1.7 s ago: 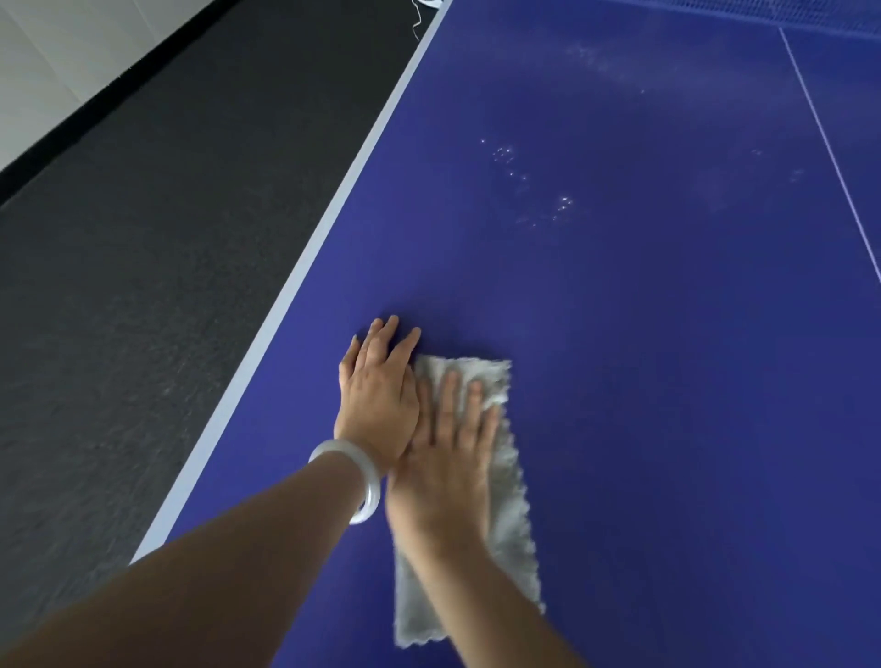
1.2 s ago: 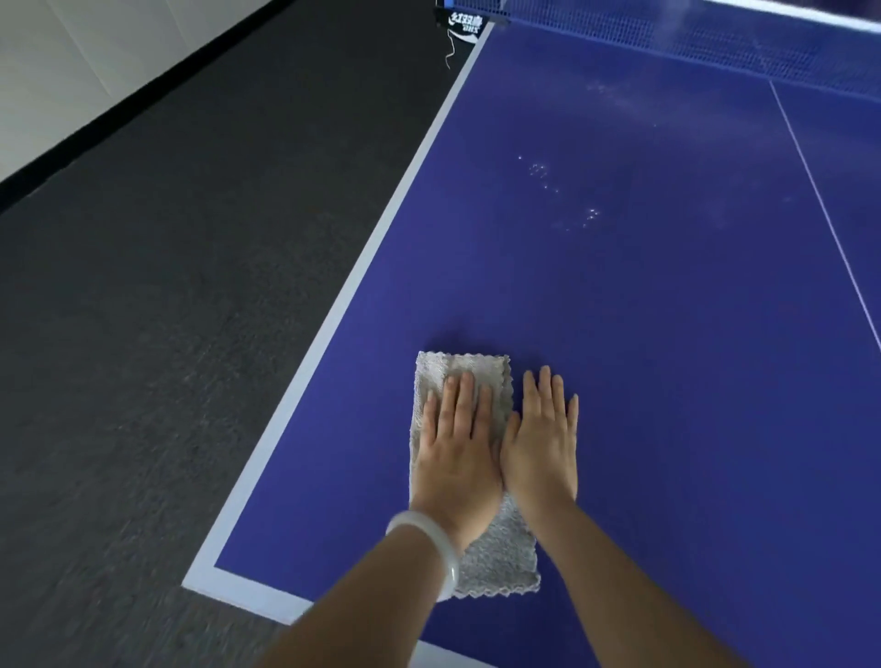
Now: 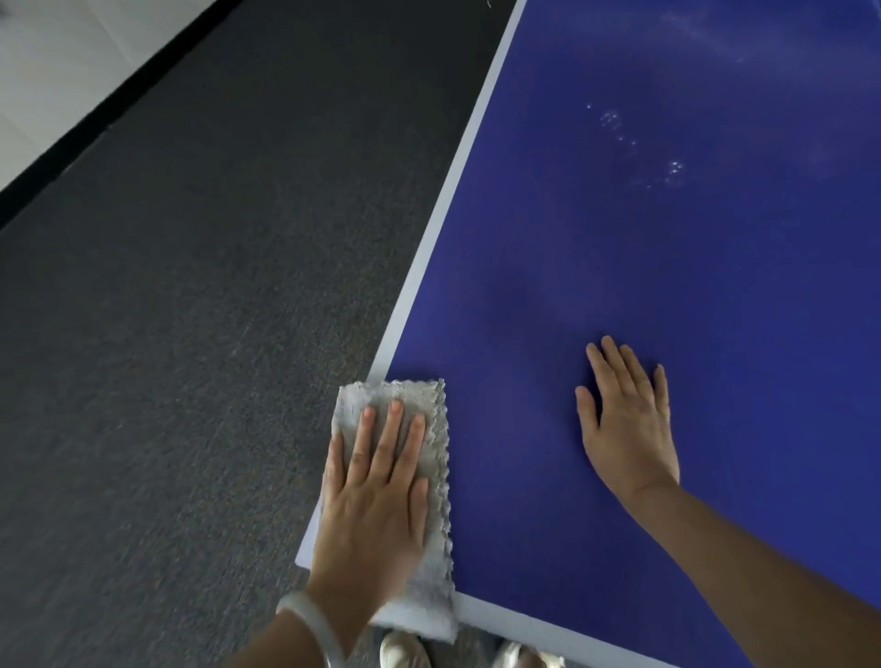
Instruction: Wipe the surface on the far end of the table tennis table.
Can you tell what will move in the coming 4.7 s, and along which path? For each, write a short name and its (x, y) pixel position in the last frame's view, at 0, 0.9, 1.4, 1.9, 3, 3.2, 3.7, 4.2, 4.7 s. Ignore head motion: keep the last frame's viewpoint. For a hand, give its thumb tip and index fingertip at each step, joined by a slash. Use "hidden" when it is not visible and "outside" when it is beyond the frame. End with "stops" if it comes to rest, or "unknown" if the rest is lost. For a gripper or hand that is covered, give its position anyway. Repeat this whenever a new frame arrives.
gray cleaning cloth with scalloped edges: (391, 504) (548, 387) (515, 342) (460, 391) (583, 267) (575, 248) (578, 243) (570, 209) (523, 190)
left hand: (416, 480)/(410, 419) (582, 358)/(587, 315) (428, 265)/(414, 232) (419, 264)/(420, 256) (543, 165)/(555, 153) (539, 170)/(554, 156) (540, 170)/(552, 158) (540, 155)/(557, 157) (562, 88)/(578, 81)
right hand: (586, 387)/(599, 344) (618, 376)/(630, 336) (498, 305)/(533, 275) (438, 352)/(480, 334) (578, 232)/(629, 230) (570, 217)/(619, 213) (579, 212)/(624, 225) (574, 180)/(620, 199) (540, 169)/(574, 198)

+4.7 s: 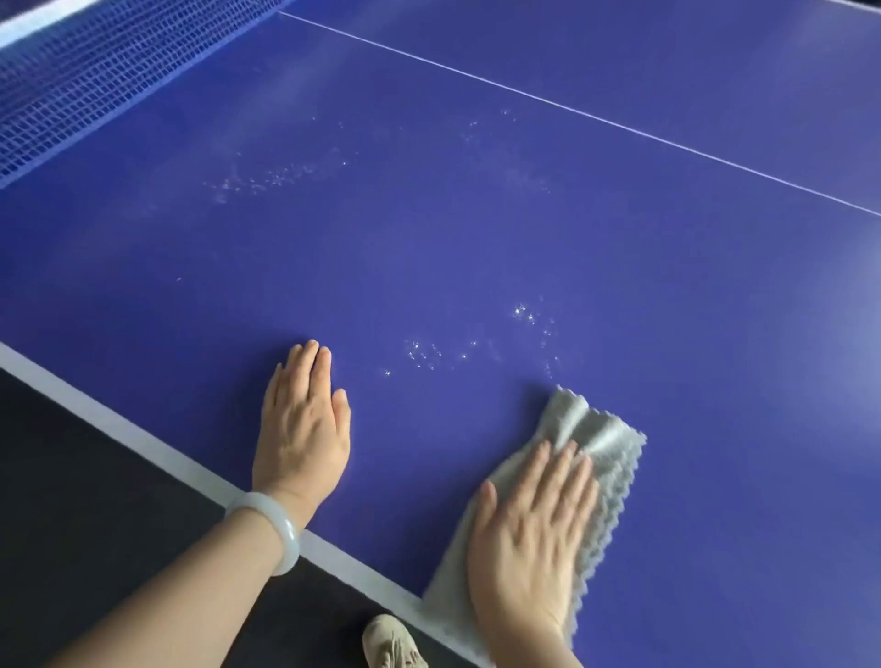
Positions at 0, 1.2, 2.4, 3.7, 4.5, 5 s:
gray cleaning cloth with scalloped edges: (540, 530) (546, 324) (422, 485) (645, 281) (517, 148) (536, 208)
left hand: (332, 393)/(315, 359) (325, 385)/(317, 345) (316, 397)/(318, 361) (501, 266)/(487, 242) (500, 273)/(491, 242) (495, 266)/(486, 247)
right hand: (499, 488)/(558, 455) (518, 300)/(544, 266) (371, 481)/(391, 416) (620, 270)/(602, 243) (491, 136)/(484, 118) (500, 204)/(500, 173)

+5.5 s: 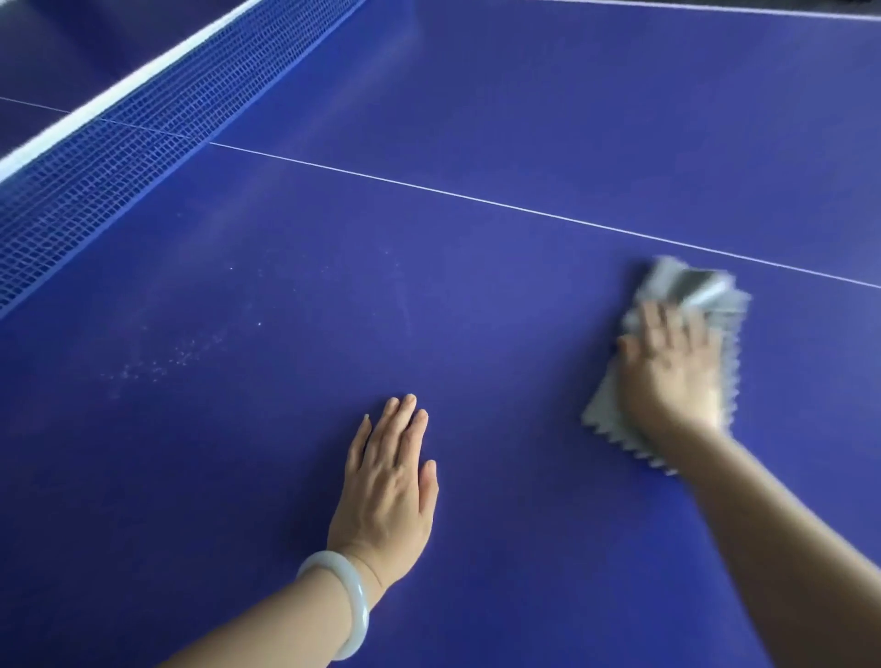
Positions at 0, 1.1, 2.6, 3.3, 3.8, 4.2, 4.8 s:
gray cleaning cloth with scalloped edges: (672, 362) (558, 590) (527, 437) (465, 246) (473, 237) (454, 303) (543, 409)
left hand: (425, 459)/(419, 417) (254, 498)/(270, 451) (303, 370)/(305, 335) stops
right hand: (631, 341)/(655, 303) (520, 549)/(534, 483) (507, 399)/(522, 355) (432, 224)/(442, 201) (437, 223)/(444, 198) (422, 290)/(420, 266) (508, 387)/(526, 348)

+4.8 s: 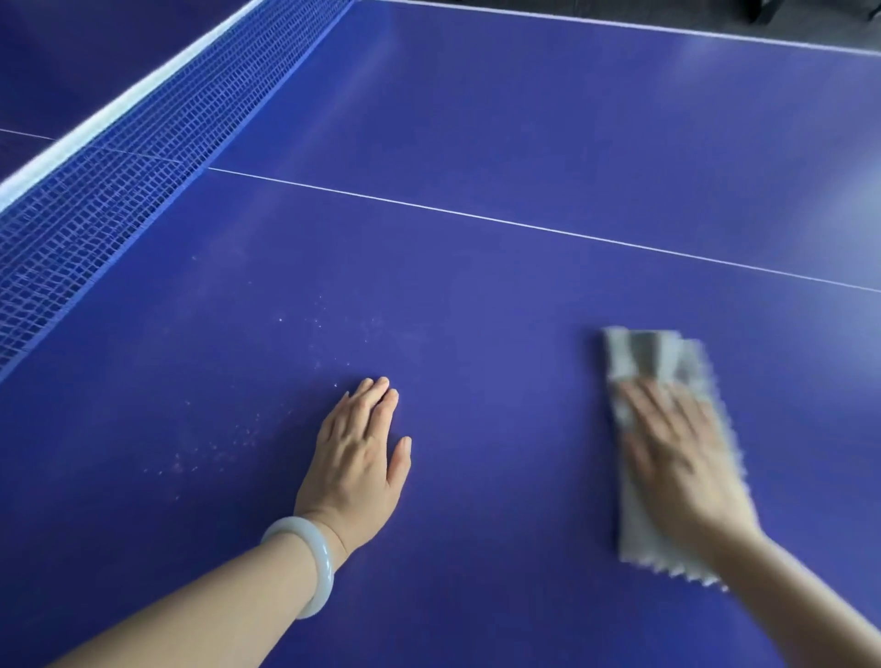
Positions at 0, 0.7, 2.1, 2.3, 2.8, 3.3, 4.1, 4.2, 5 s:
gray cleaning cloth with scalloped edges: (674, 452) (522, 620) outside outside outside outside outside outside outside
left hand: (403, 436)/(389, 398) (385, 545)/(394, 493) (341, 645)/(357, 573) (336, 660)/(354, 576) (324, 630)/(353, 575) outside/(287, 650) outside/(140, 592) outside/(181, 625) outside
right hand: (633, 432)/(633, 386) (471, 596)/(472, 521) outside/(504, 656) outside outside (414, 617)/(420, 548) (401, 550)/(420, 491) (404, 547)/(421, 489) (352, 567)/(376, 496)

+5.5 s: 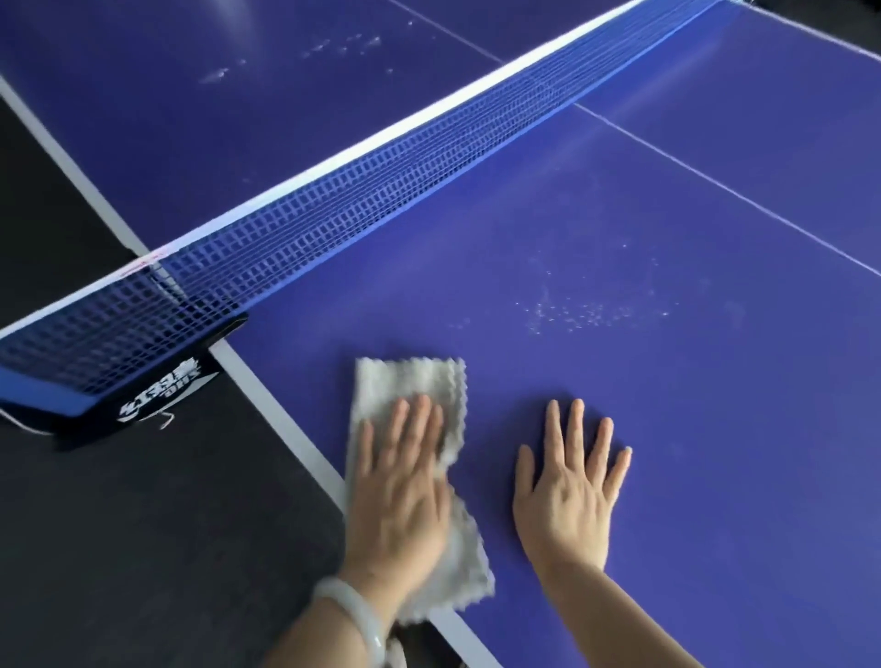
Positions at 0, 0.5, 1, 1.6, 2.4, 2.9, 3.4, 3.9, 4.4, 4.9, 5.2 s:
gray cleaning cloth with scalloped edges: (413, 486) (364, 472) (297, 367) (336, 343) (445, 384) (445, 378) (473, 327) (476, 329) (463, 318) (482, 300) (550, 281)
left hand: (436, 479)/(429, 414) (396, 450)/(370, 396) (317, 348)/(288, 307) (356, 313)/(331, 275) (476, 349)/(461, 311) (372, 297)/(377, 270) (366, 301)/(371, 272) (367, 311)/(371, 275) (366, 308)/(371, 277) (366, 305)/(370, 279) (382, 322)/(383, 282)
right hand: (535, 448)/(567, 406) (536, 451)/(561, 410) (537, 448)/(563, 407) (541, 447)/(564, 408) (541, 452)/(560, 410) (399, 347)/(409, 298) (442, 291)/(463, 258) (455, 309)/(460, 270) (451, 298)/(460, 264) (459, 281)/(465, 246) (529, 260)/(530, 231)

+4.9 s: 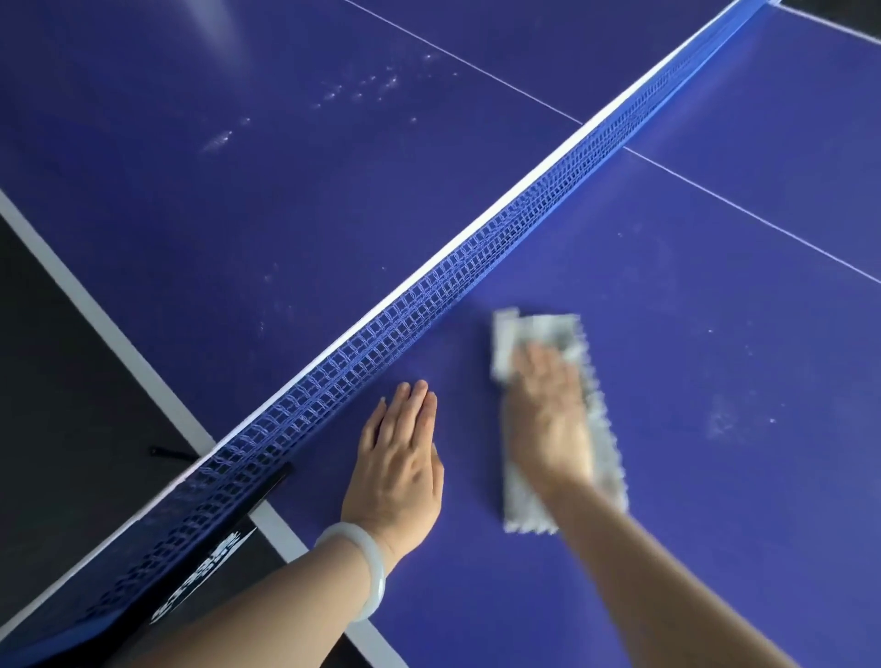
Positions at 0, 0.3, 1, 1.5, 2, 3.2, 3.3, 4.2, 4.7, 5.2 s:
gray cleaning cloth with scalloped edges: (556, 420) (631, 388) (606, 295) (618, 257) (640, 246) (685, 332) (685, 330) (754, 265) (782, 320) (690, 364)
left hand: (426, 445)/(423, 401) (441, 453)/(437, 402) (513, 326)/(498, 292) (512, 326)/(497, 293) (512, 327)/(498, 294) (582, 288)/(581, 251) (584, 279)/(575, 245) (578, 287)/(571, 256) stops
right hand: (526, 396)/(529, 353) (602, 363)/(600, 326) (567, 277)/(555, 249) (593, 230)/(588, 205) (631, 217)/(633, 195) (663, 307)/(648, 276) (658, 303)/(639, 276) (751, 235)/(757, 221) (783, 294)/(785, 272) (677, 340)/(680, 303)

